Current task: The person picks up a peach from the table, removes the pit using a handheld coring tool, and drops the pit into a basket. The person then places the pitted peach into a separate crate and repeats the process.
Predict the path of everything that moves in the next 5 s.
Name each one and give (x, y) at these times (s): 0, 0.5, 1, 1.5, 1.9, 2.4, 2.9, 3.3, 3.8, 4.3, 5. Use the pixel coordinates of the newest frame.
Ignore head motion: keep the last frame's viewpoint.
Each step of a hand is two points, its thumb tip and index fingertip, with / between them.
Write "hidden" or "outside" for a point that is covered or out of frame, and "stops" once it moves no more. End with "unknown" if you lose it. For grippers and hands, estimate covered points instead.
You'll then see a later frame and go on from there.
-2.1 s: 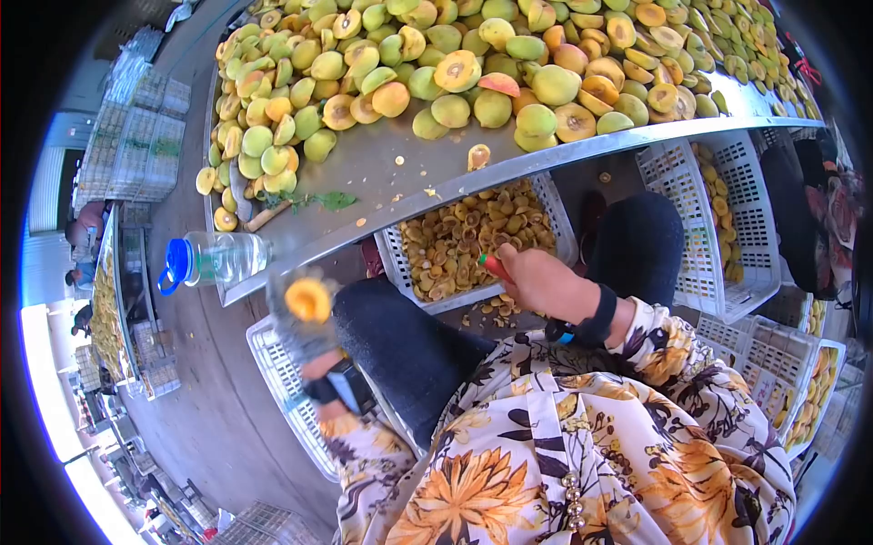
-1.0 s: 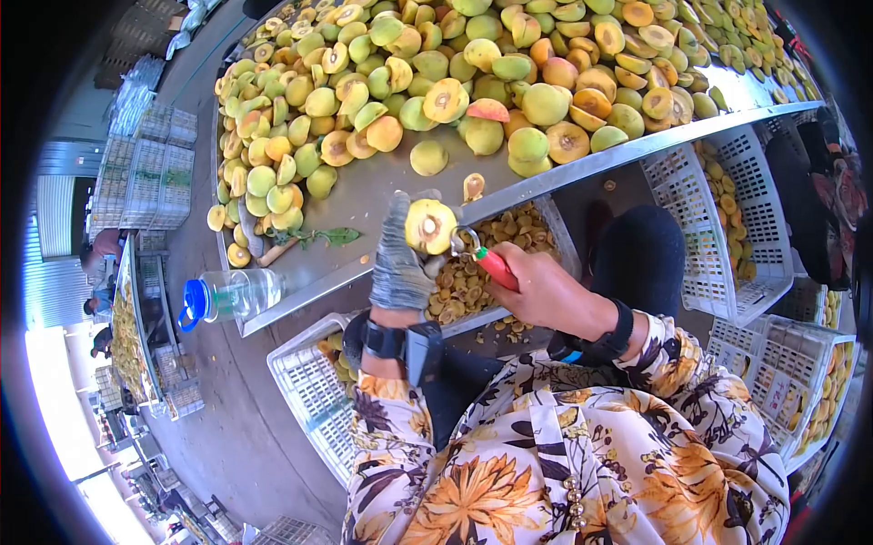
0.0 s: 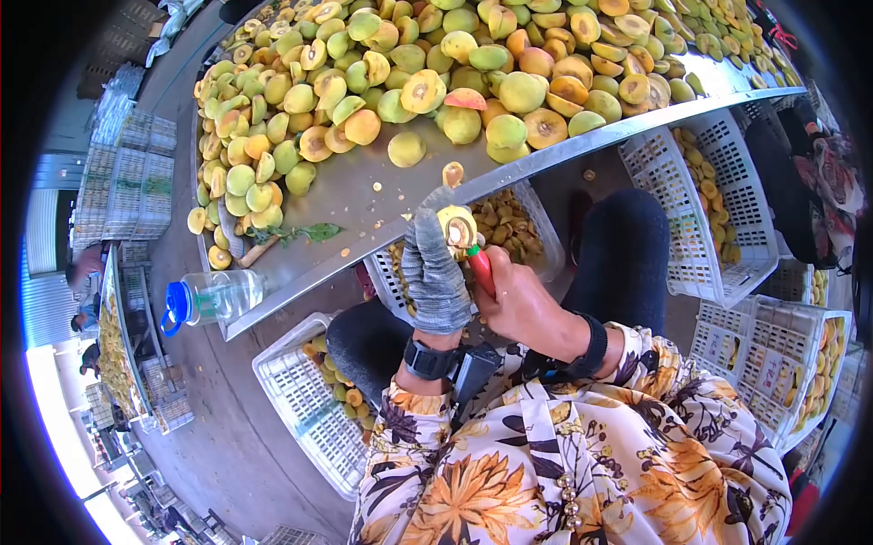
red-handled coring tool: (479, 264) (466, 269) (452, 262) (458, 260) (447, 252) (463, 265) (453, 287) (454, 292) (449, 292) (453, 295) (488, 278)
yellow-green peach half: (456, 229) (426, 246) (446, 236) (440, 284) (411, 245) (432, 242) (432, 258) (432, 265) (429, 260) (364, 264) hidden
peach pit with yellow flesh: (457, 232) (425, 248) (419, 246) (415, 244) (411, 243) (435, 239) (427, 260) (427, 269) (424, 265) (420, 268) (459, 261)
left hand: (420, 220)/(439, 201) (392, 209)/(435, 214) (418, 229)/(435, 220) (402, 217)/(449, 214) (365, 244)/(400, 229) (391, 234)/(416, 222) (408, 223)/(437, 226) (416, 230)/(443, 239) (409, 231)/(435, 237) (346, 243)/(353, 235) (422, 148)/(400, 128)
right hand: (481, 291)/(485, 269) (468, 288)/(472, 264) (448, 277)/(462, 249) (451, 290)/(459, 252) (429, 269)/(446, 268) (461, 287)/(468, 269) (458, 315)/(460, 304) (457, 329)/(458, 326) (453, 327)/(446, 325) (463, 338)/(446, 332) (497, 298)/(500, 281)

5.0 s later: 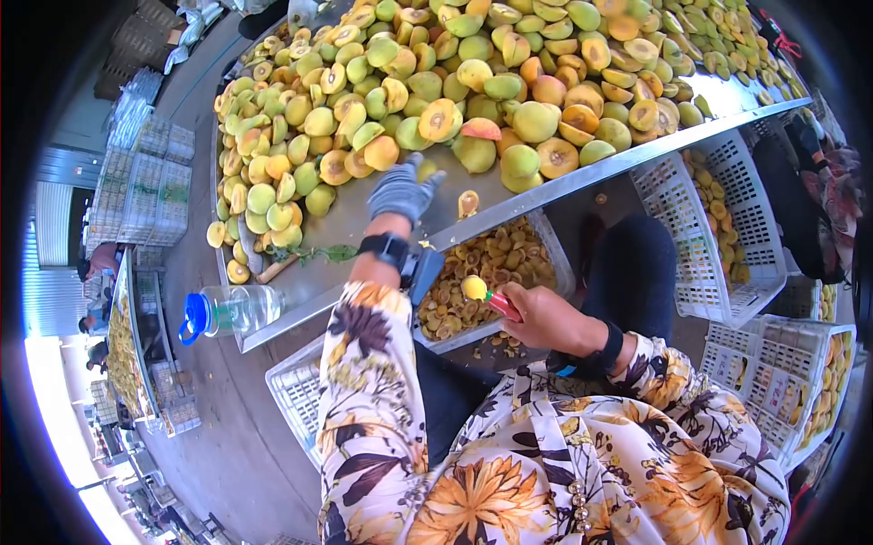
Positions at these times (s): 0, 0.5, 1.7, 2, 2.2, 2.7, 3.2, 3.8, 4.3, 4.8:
red-handled coring tool: (501, 304) (508, 287) (491, 269) (480, 308) (481, 307) (469, 317) (465, 327) (456, 328) (454, 327) (485, 305)
yellow-green peach half: (424, 172) (401, 247) (446, 301) (446, 294) (451, 291) (443, 294) (445, 303) (438, 300) (433, 301) (334, 339)
peach pit with yellow flesh: (473, 287) (485, 255) hidden hidden hidden hidden hidden hidden hidden hidden
peach pit with yellow flesh: hidden (402, 248) (446, 301) (447, 292) (452, 290) (441, 296) (440, 307) (435, 303) (432, 303) (474, 253)
left hand: (439, 177)/(418, 155) (376, 246)/(394, 221) (420, 282)/(443, 268) (423, 280)/(425, 261) (429, 280)/(430, 260) (423, 268)/(438, 260) (434, 269)/(450, 274) (426, 263)/(445, 272) (407, 255)/(443, 265) (300, 326)/(313, 313)
right hand: (508, 323)/(512, 307) (503, 323)/(490, 310) (478, 290)/(481, 276) (472, 332)/(480, 306) (476, 331)/(483, 310) (476, 341)/(475, 329) (472, 358)/(468, 351) (459, 362)/(450, 356) (459, 363)/(449, 357) (494, 307)/(490, 297)

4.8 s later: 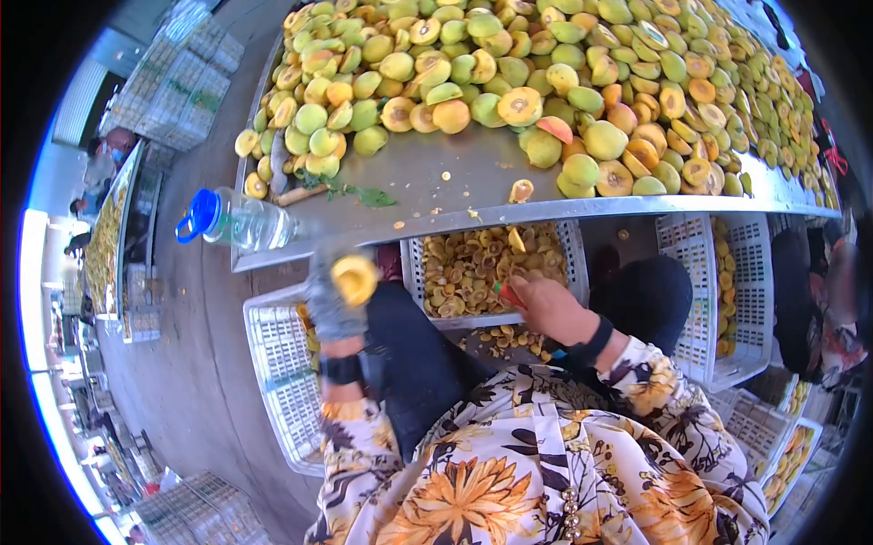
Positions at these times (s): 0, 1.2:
red-handled coring tool: (510, 293) (559, 269)
orange-yellow peach half: (452, 116) (501, 144)
left hand: (322, 255)/(339, 246) (512, 164)/(497, 127)
right hand: (518, 298)/(518, 286) (557, 282)/(562, 267)

